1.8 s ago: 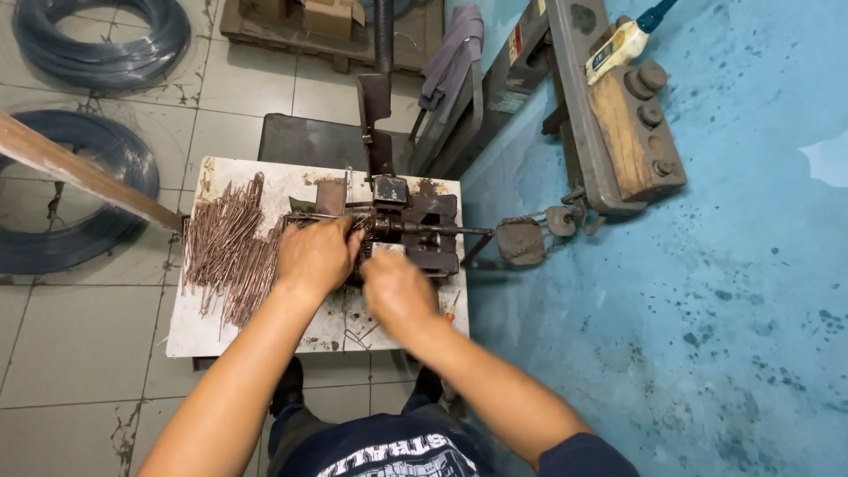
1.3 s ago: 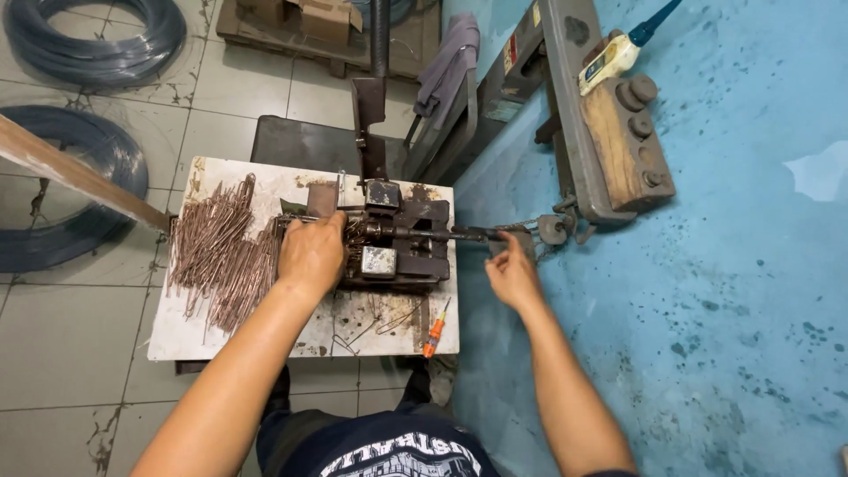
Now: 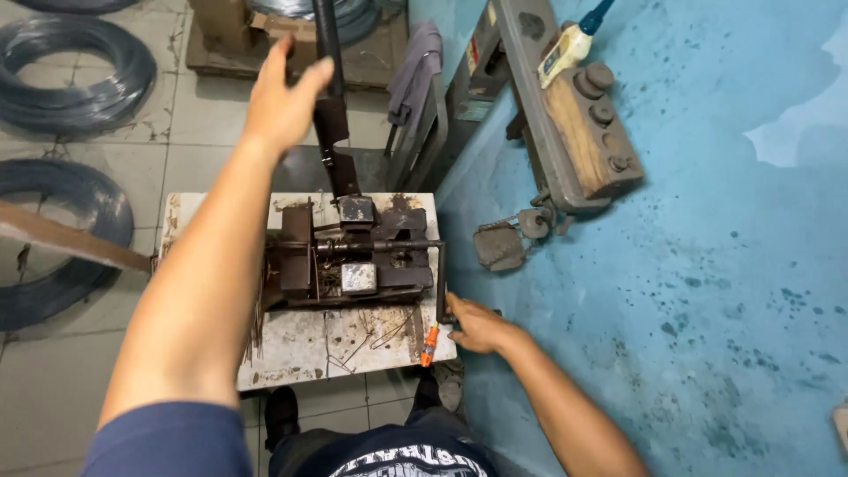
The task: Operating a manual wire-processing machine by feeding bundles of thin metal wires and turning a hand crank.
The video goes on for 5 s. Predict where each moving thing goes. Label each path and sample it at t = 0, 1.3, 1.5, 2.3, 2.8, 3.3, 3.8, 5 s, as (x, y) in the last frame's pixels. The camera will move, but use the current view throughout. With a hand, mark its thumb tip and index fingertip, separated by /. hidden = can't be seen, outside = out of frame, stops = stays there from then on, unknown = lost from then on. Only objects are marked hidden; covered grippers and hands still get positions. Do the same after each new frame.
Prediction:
metal hand crank: (441, 281) (437, 274) (443, 256) (441, 259) (438, 249) (444, 229) (438, 263) (449, 257)
hinged clamp lever with black handle: (330, 90) (365, 269) stops
left hand: (327, 65)/(287, 35) (397, 329)/(385, 337) (395, 328)/(384, 338) (396, 329)/(384, 340) (398, 328)/(384, 338) (398, 329)/(384, 340) stops
right hand: (449, 337)/(447, 296) (445, 317)/(441, 305) (442, 287)/(442, 285) (494, 297)/(485, 276) (439, 272)/(444, 270) (492, 237)/(485, 220) (438, 311)/(450, 313) (492, 292)/(488, 286)

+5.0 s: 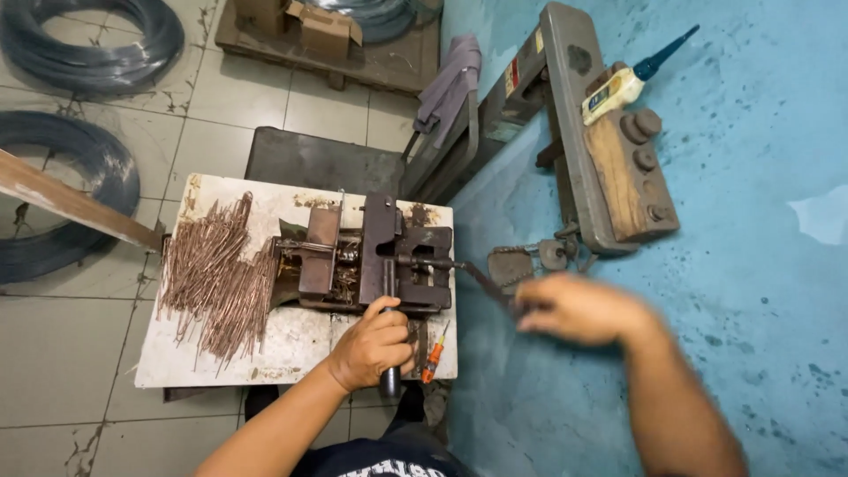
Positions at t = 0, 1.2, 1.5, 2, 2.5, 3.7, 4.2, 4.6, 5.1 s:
metal hand crank: (488, 286) (479, 310) (499, 323) (486, 306) (468, 287) (443, 272) stops
hinged clamp lever with black handle: (388, 277) (391, 271) (400, 193) (382, 122) (381, 106) stops
left hand: (419, 349)/(397, 361) (439, 334)/(408, 347) (448, 164)/(419, 179) (398, 127)/(386, 74) (277, 206)/(281, 189) (271, 250)/(269, 249) (267, 261)/(267, 255) (266, 248)/(266, 247) (259, 237)/(257, 236)
right hand: (521, 325)/(514, 317) (452, 337)/(473, 354) (465, 337)/(488, 356) (456, 319)/(463, 312) (448, 320)/(455, 300) (247, 332)/(247, 322) (238, 325)/(246, 306) (235, 329)/(244, 305) (220, 317)/(250, 286)

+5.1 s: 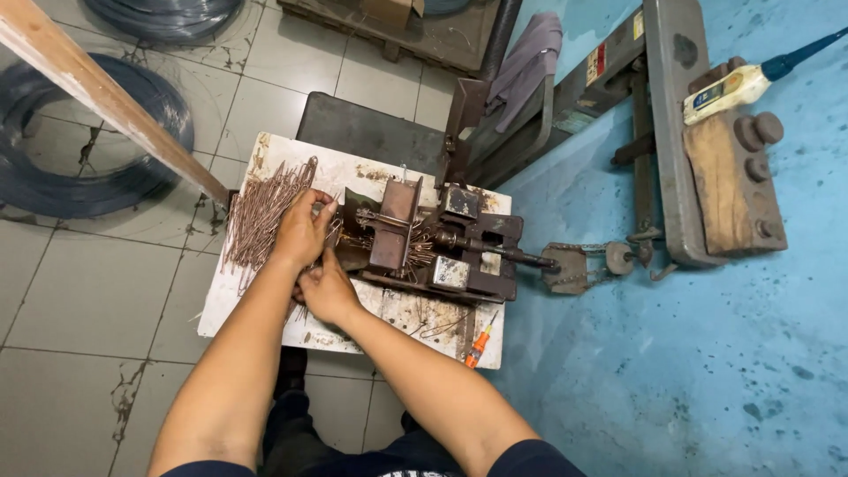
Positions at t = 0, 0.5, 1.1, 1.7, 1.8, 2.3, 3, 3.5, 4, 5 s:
thin copper wire piece: (327, 220) (311, 191) (314, 175) (307, 181) (307, 182) (309, 183) (313, 217) (320, 232) (429, 253) (437, 246)
left hand: (334, 207)/(331, 206) (322, 192)/(323, 191) (313, 170)/(311, 170) (301, 177)/(300, 179) (300, 182)/(299, 184) (298, 186)/(302, 176) (319, 217)/(327, 219) (289, 228)/(316, 216) (401, 245)/(401, 234) (428, 251)/(420, 235)
right hand: (298, 283)/(324, 256) (296, 278)/(323, 249) (297, 256)/(325, 230) (300, 250)/(307, 243) (301, 253)/(304, 243) (319, 231)/(315, 228) (312, 220)/(313, 221) (368, 316)/(366, 302) (491, 284)/(488, 276) (456, 269)/(454, 264)

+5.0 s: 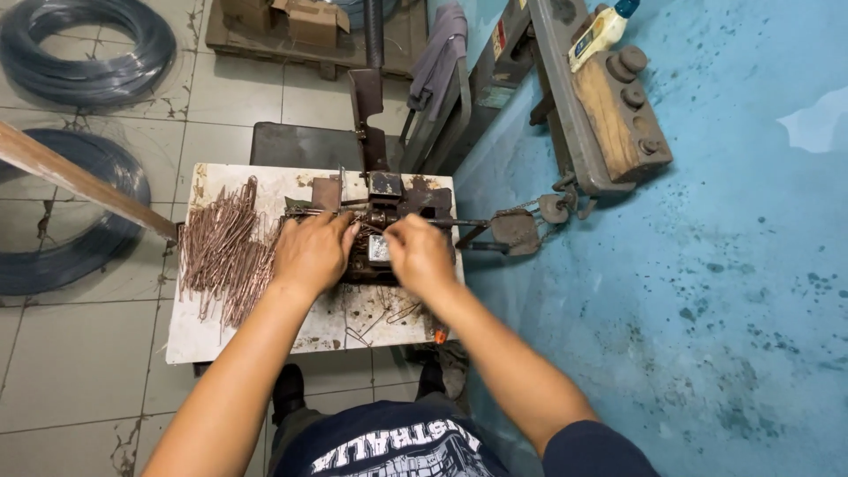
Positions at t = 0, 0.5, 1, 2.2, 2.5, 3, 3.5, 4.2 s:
metal hand crank: (472, 235) (478, 234) (465, 227) (456, 251) (469, 263) (484, 189) (462, 251) (463, 217)
hinged clamp lever with black handle: (371, 76) (371, 76) (371, 76) (372, 73) (399, 155) (392, 235) stops
thin copper wire piece: (364, 224) (349, 216) (350, 212) hidden hidden hidden hidden hidden
left hand: (357, 230)/(351, 219) (339, 231)/(349, 218) (338, 238)/(350, 203) (397, 36)/(376, 24) (444, 131)/(422, 145) (431, 302)/(416, 296) (429, 298)/(412, 300) (427, 294)/(414, 295)
right hand: (385, 240)/(382, 237) (485, 243)/(488, 224) (455, 236)/(453, 226) (450, 297)/(451, 274) (479, 315)/(481, 309) (516, 165)/(509, 128) (449, 295)/(460, 291) (456, 205)/(459, 206)

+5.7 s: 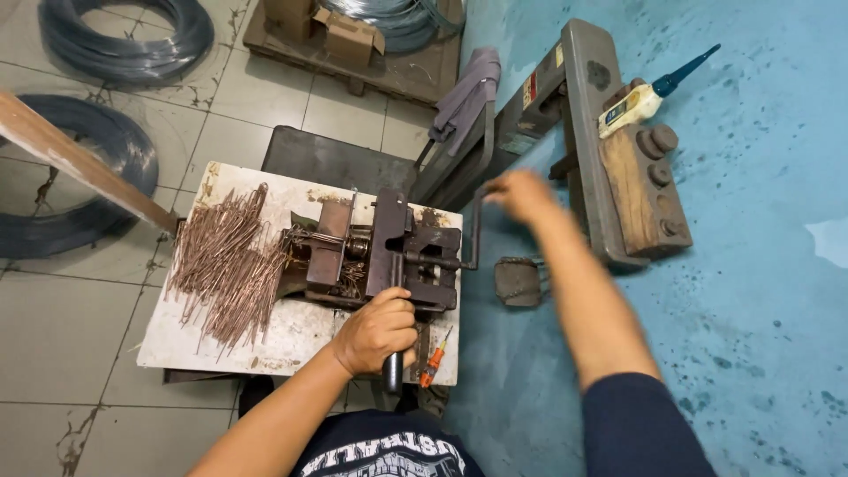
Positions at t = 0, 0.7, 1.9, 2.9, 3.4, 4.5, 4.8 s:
metal hand crank: (477, 228) (506, 257) (483, 310) (484, 301) (480, 277) stops
hinged clamp lever with black handle: (395, 272) (396, 272) (416, 247) (401, 131) (402, 105) stops
thin copper wire piece: hidden hidden hidden hidden hidden (256, 244) (243, 267)
left hand: (423, 344)/(409, 342) (423, 347)/(407, 343) (464, 253)/(436, 267) (407, 130)/(404, 79) (259, 246)/(259, 235) (263, 234)/(259, 227) (252, 279)/(248, 270)
right hand: (485, 201)/(488, 192) (537, 267)/(536, 252) (469, 332)/(494, 355) (476, 320)/(474, 317) (413, 337)/(412, 329) (253, 298)/(267, 259) (296, 332)/(294, 327)

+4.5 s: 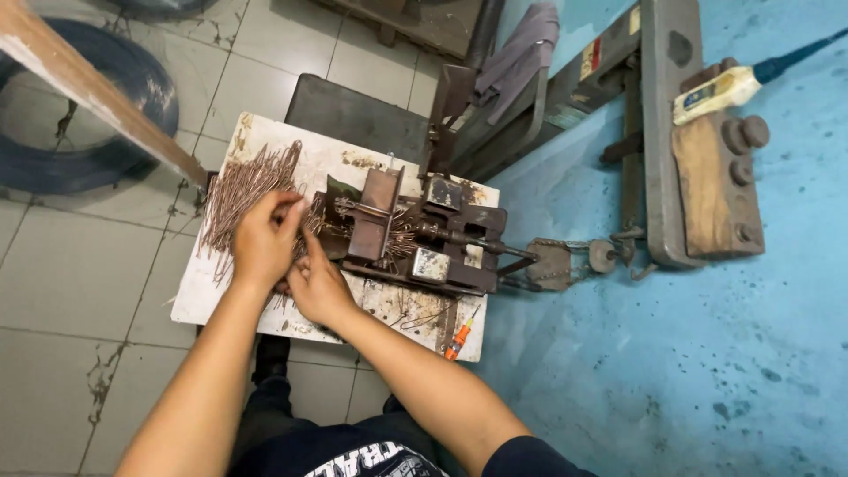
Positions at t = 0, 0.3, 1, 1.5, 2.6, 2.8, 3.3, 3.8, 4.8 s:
metal hand crank: (517, 266) (517, 266) (517, 266) (517, 266) (508, 253) (521, 218) (496, 264) (500, 265) (537, 305)
hinged clamp lever with black handle: (464, 73) (464, 73) (464, 73) (464, 73) (464, 73) (464, 73) (464, 73) (464, 77) (442, 253)
thin copper wire piece: (297, 216) (286, 242) (422, 230) (417, 237) (404, 221) (405, 222) hidden hidden hidden
left hand: (305, 206)/(301, 197) (296, 255)/(292, 245) (390, 245)/(391, 221) (406, 240)/(399, 227) (389, 255)/(402, 208) (386, 255)/(406, 211) (408, 231)/(409, 188) (546, 11)/(526, 8) (477, 338)/(456, 338)
right hand: (294, 273)/(307, 231) (339, 313)/(335, 306) (465, 241)/(459, 244) (431, 265)/(428, 263) (499, 266)/(502, 263) (510, 260)/(530, 211) (470, 314)/(488, 279) (471, 302)/(485, 280) (558, 368)/(547, 341)

